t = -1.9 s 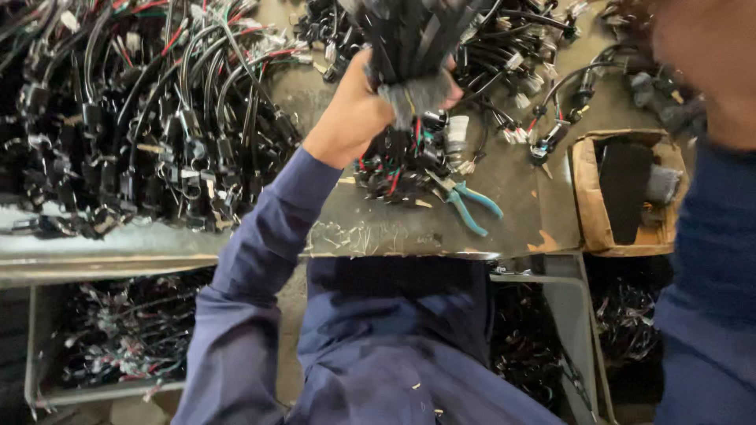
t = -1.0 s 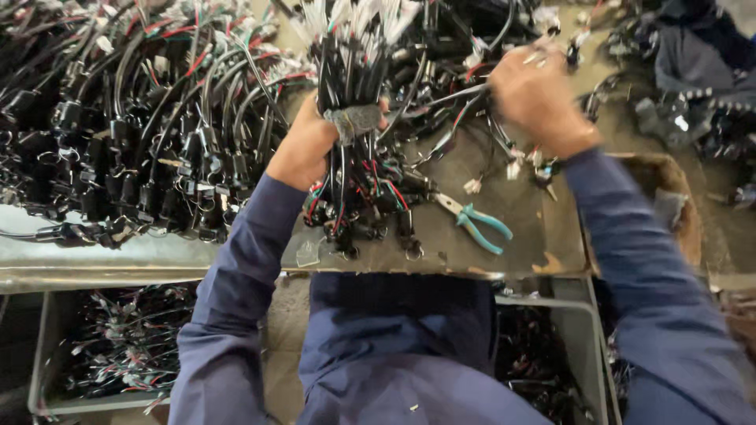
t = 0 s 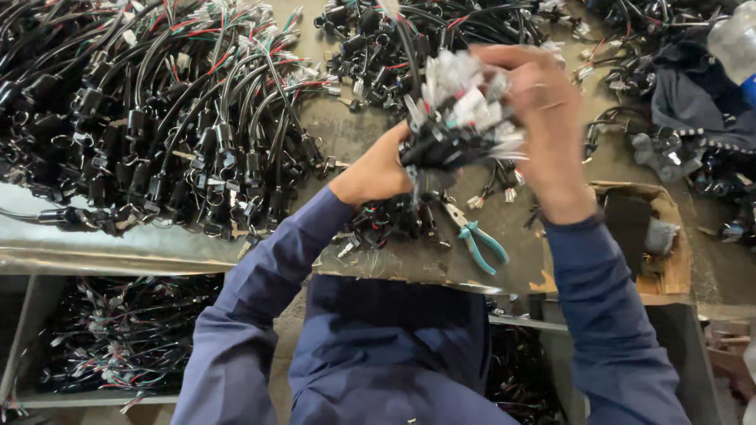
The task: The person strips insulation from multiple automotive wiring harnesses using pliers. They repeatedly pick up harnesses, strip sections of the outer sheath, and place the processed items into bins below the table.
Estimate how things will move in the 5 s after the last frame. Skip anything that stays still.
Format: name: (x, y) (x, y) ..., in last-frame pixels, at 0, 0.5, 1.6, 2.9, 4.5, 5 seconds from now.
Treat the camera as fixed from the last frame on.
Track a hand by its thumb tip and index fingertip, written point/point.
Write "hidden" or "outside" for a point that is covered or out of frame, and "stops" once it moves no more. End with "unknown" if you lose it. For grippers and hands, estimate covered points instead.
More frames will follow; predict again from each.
bundle of black wiring harnesses: (431, 148) (437, 177) (428, 186) (440, 194) stops
small bunch of black wiring harnesses: hidden hidden hidden outside (527, 166) (506, 124)
left hand: (441, 184)/(448, 125) (433, 205)/(458, 149) (472, 192)/(489, 169) (473, 40)/outside (485, 176)/(510, 160) (459, 142)/(466, 122)
right hand: (512, 87)/(504, 55) (485, 118)/(485, 112) (504, 253)/(510, 228) (584, 207)/(601, 174) (543, 207)/(545, 196) (596, 163)/(576, 133)

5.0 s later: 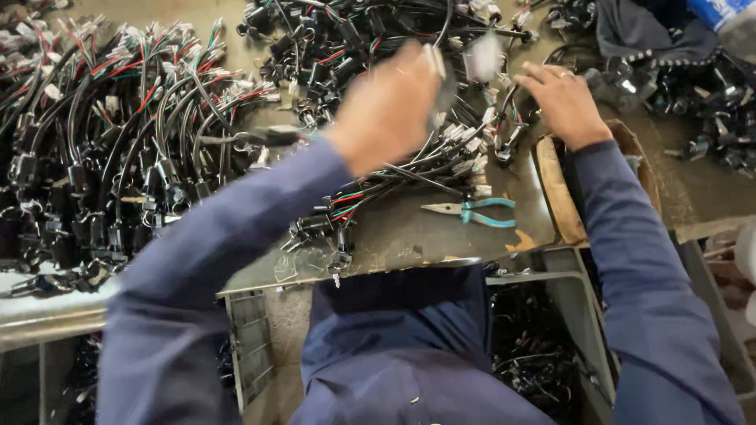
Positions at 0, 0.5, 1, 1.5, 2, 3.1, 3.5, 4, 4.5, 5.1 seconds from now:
small bunch of black wiring harnesses: hidden (511, 42) (533, 7) (509, 120) (437, 127) hidden hidden hidden hidden hidden
small bunch of black wiring harnesses: hidden hidden hidden hidden hidden (424, 31) (455, 32) (477, 164) (476, 140) (412, 142)
left hand: (399, 112)/(401, 90) (408, 195)/(435, 132) (474, 60)/outside (450, 173)/(464, 143) (385, 156)/(388, 131) (286, 233)/(270, 193) (392, 125)/(363, 56) (412, 166)/(432, 128) (430, 202)/(437, 152) (379, 177)/(385, 157)
right hand: (547, 103)/(520, 77) (536, 94)/(515, 79) (566, 13)/outside (586, 81)/(553, 43) (590, 87)/(563, 84) (451, 52)/(440, 38) (480, 60)/(461, 37) (558, 124)/(518, 110) (569, 67)/(529, 75) (477, 204)/(496, 184)

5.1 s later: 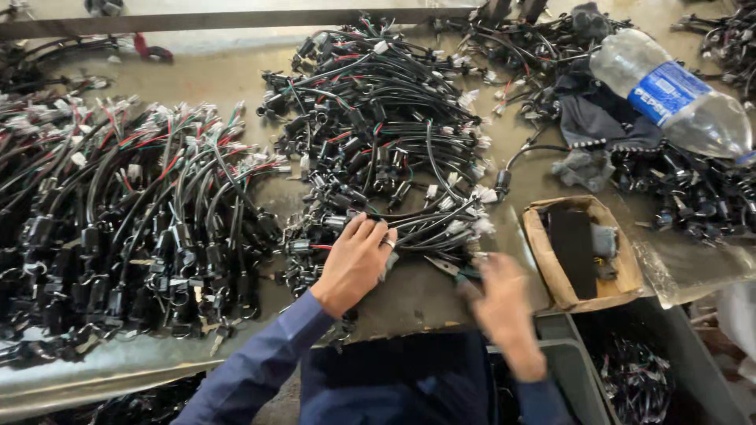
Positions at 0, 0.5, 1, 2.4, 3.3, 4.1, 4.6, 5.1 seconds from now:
teal-handled needle-nose pliers: (463, 276) (463, 276) (463, 276) (463, 276) (463, 276) (463, 276) (449, 280) (428, 365)
black harness with ignition switch: hidden (391, 143) (462, 361) (453, 311) (484, 317) (440, 298) (420, 270) (424, 287)
left hand: (384, 253)/(389, 234) (363, 219)/(369, 196) (410, 357)/(415, 335) (415, 363)/(418, 354) (405, 365)/(418, 326) (416, 353)/(419, 336) (408, 335)/(407, 325) (399, 336)/(403, 315)
right hand: (476, 276)/(492, 257) (449, 283)/(443, 255) (586, 304)/(557, 301) (425, 354)/(421, 349) (422, 342)/(427, 306) (428, 364)/(423, 348) (446, 302)/(463, 276) (436, 398)/(424, 358)

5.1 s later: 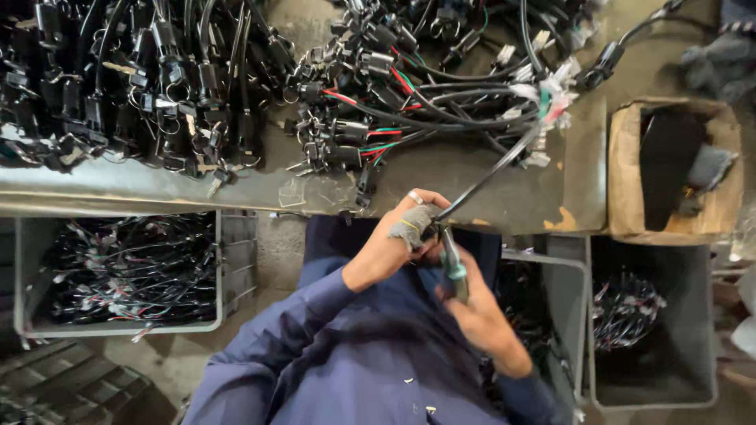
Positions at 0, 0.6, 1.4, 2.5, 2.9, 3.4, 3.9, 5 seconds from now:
teal-handled needle-nose pliers: (455, 267) (473, 251) (457, 255) (453, 268) (480, 257) (476, 164) stops
black harness with ignition switch: (482, 183) (467, 173) (463, 174) (468, 209) (395, 136) hidden hidden hidden
black harness with ignition switch: hidden hidden hidden hidden hidden (457, 74) (508, 257) (541, 243)
left hand: (433, 230)/(445, 208) (431, 256)/(436, 225) (418, 250)/(413, 232) (430, 281)/(439, 238) (342, 219)/(343, 180) (387, 78)/(413, 39) (465, 303)/(468, 278) (441, 262)/(443, 227)
right hand: (450, 296)/(450, 255) (480, 266)/(467, 229) (462, 270)/(455, 249) (438, 267)/(427, 249) (459, 252)/(468, 236) (476, 196)/(478, 169) (623, 211)/(576, 236) (460, 259)/(460, 242)

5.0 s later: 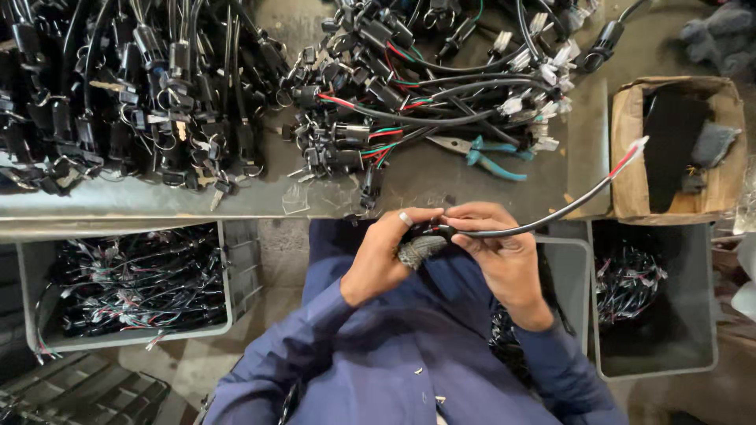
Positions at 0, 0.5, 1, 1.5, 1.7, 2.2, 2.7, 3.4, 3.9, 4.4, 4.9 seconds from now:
teal-handled needle-nose pliers: (475, 151) (475, 151) (475, 151) (475, 151) (475, 151) (475, 151) (487, 178) (465, 241) (451, 238) (443, 243) (437, 251)
black harness with ignition switch: (537, 223) (530, 222) (519, 225) (498, 207) (497, 197) (482, 163) (456, 151) (491, 220) (445, 156) (447, 163) (447, 164)
left hand: (439, 247)/(440, 213) (435, 256)/(446, 219) (444, 259)/(454, 227) (430, 226)/(437, 202) (440, 229)/(443, 211) (427, 224)/(438, 218) (415, 215)/(421, 213) (437, 261)/(438, 217) (418, 239)/(414, 226) (408, 245)/(402, 223) (391, 241)/(389, 213)
right hand: (458, 243)/(457, 227) (452, 244)/(451, 232) (460, 238)/(460, 233) (437, 254)/(433, 223) (448, 247)/(442, 228) (463, 210)/(472, 184) (487, 196)/(506, 179) (468, 246)/(453, 224) (471, 254)/(454, 226) (458, 263)/(443, 235) (441, 269)/(436, 253)

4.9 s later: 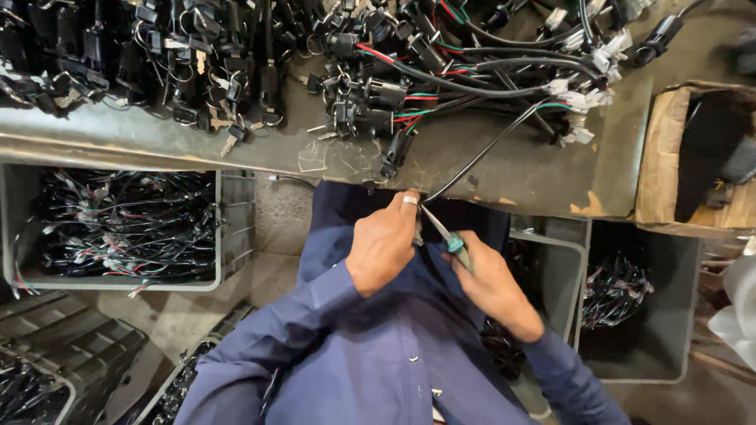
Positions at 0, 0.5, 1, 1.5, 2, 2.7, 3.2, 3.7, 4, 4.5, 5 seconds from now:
teal-handled needle-nose pliers: (454, 243) (455, 251) (457, 234) (500, 223) (520, 132) (533, 161) stops
black harness with ignition switch: (481, 153) (490, 175) (483, 164) (358, 103) hidden hidden hidden hidden hidden hidden hidden
black harness with ignition switch: (449, 86) (449, 86) (449, 86) (449, 86) (436, 62) (560, 237) (566, 223) (583, 231) (564, 223) (564, 214) (509, 185)
left hand: (407, 226)/(410, 196) (439, 256)/(450, 229) (433, 243)/(436, 198) (334, 143)/(324, 99) (327, 55)/(359, 7) (490, 287)/(500, 259) (468, 264)/(476, 251) (466, 246)/(484, 201) (470, 255)/(483, 218) (467, 241)/(474, 210) (465, 234)/(469, 202)
right hand: (452, 261)/(450, 243) (436, 256)/(435, 231) (451, 246)/(448, 224) (483, 221)/(492, 206) (535, 179)/(535, 152) outside/(746, 231) outside/(747, 212) (499, 239)/(506, 230) (481, 239)/(516, 204) (484, 236)/(496, 212) (457, 253)/(461, 224)

